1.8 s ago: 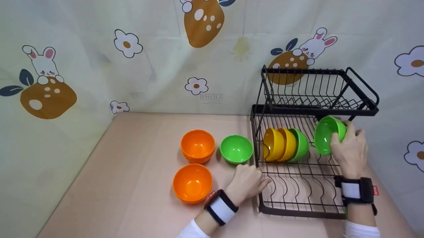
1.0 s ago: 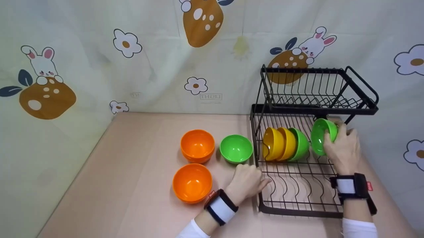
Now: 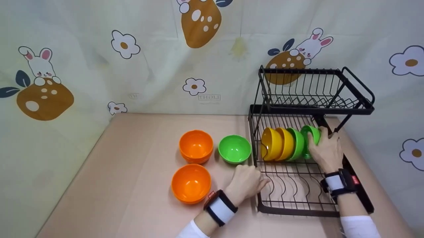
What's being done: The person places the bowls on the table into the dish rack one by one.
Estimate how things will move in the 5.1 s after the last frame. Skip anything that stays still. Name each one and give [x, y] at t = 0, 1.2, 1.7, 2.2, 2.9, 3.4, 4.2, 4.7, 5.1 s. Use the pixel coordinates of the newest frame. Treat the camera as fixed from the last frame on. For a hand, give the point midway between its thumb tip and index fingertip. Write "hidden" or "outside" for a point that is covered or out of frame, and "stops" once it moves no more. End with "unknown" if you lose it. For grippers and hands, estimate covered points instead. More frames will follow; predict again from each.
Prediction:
green plastic bowl: [235, 149] [235, 149] [235, 149] [235, 149] [235, 150] [237, 151] [240, 151] [254, 146] [263, 149]
left hand: [258, 183] [258, 183] [257, 183] [252, 169] [239, 167] unknown
right hand: [312, 131] [305, 134] [307, 132] [314, 129] [315, 130] [314, 131] [305, 132] [289, 138] [279, 142]

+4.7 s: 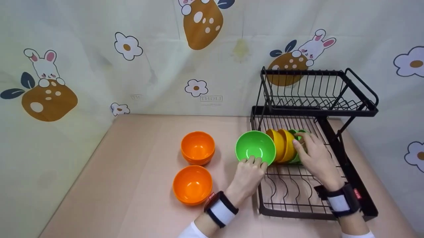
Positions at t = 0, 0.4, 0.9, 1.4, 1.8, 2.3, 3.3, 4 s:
green plastic bowl: [256, 148] [265, 151] [271, 154] [272, 156] [277, 154] [289, 149] [324, 139] [336, 138]
left hand: [256, 169] [263, 172] [269, 174] [272, 176] [273, 173] [267, 177] [260, 178] [260, 180]
right hand: [291, 140] [281, 144] [279, 147] [281, 146] [286, 143] [300, 140] [339, 133] [351, 134]

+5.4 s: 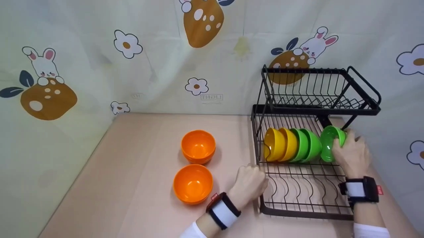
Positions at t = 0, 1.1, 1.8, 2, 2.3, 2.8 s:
green plastic bowl: [332, 143] [322, 144] stops
right hand: [341, 136] [325, 135] [323, 136] [323, 137] [322, 137] [326, 135]

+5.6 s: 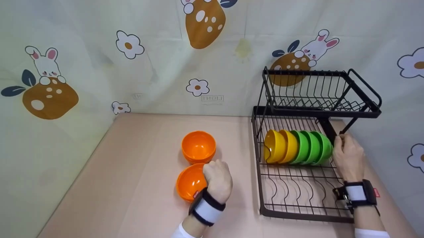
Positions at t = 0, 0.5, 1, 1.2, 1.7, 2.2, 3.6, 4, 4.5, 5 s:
orange plastic bowl: hidden [201, 173] [222, 163] [230, 159] [251, 153] [265, 155] [278, 161] [279, 162] [284, 161] [291, 163]
right hand: [337, 139] [337, 139] [337, 139] [337, 138] [328, 138] [306, 144] [283, 151] [284, 150] [292, 148] [296, 151]

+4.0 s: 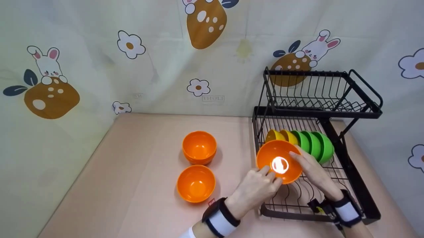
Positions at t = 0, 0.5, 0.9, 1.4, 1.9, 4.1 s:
orange plastic bowl: [280, 162] [285, 161] [292, 163] [292, 171] [290, 176] [283, 183]
left hand: [272, 183] [267, 179] [264, 182] [261, 187] [261, 188] unknown
right hand: [284, 150] [292, 149] [297, 151] [294, 156] [289, 162] [281, 168]

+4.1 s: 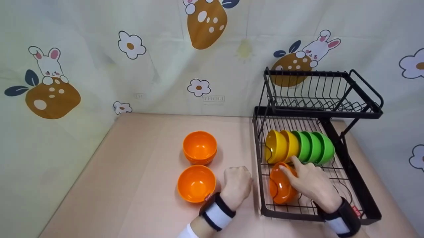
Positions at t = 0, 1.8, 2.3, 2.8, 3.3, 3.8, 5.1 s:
orange plastic bowl: [197, 184] hidden hidden [246, 154] [276, 155] [284, 156] [314, 164]
right hand: [282, 168] [285, 160] [285, 160] [288, 156] [289, 150] [294, 147] [319, 150]

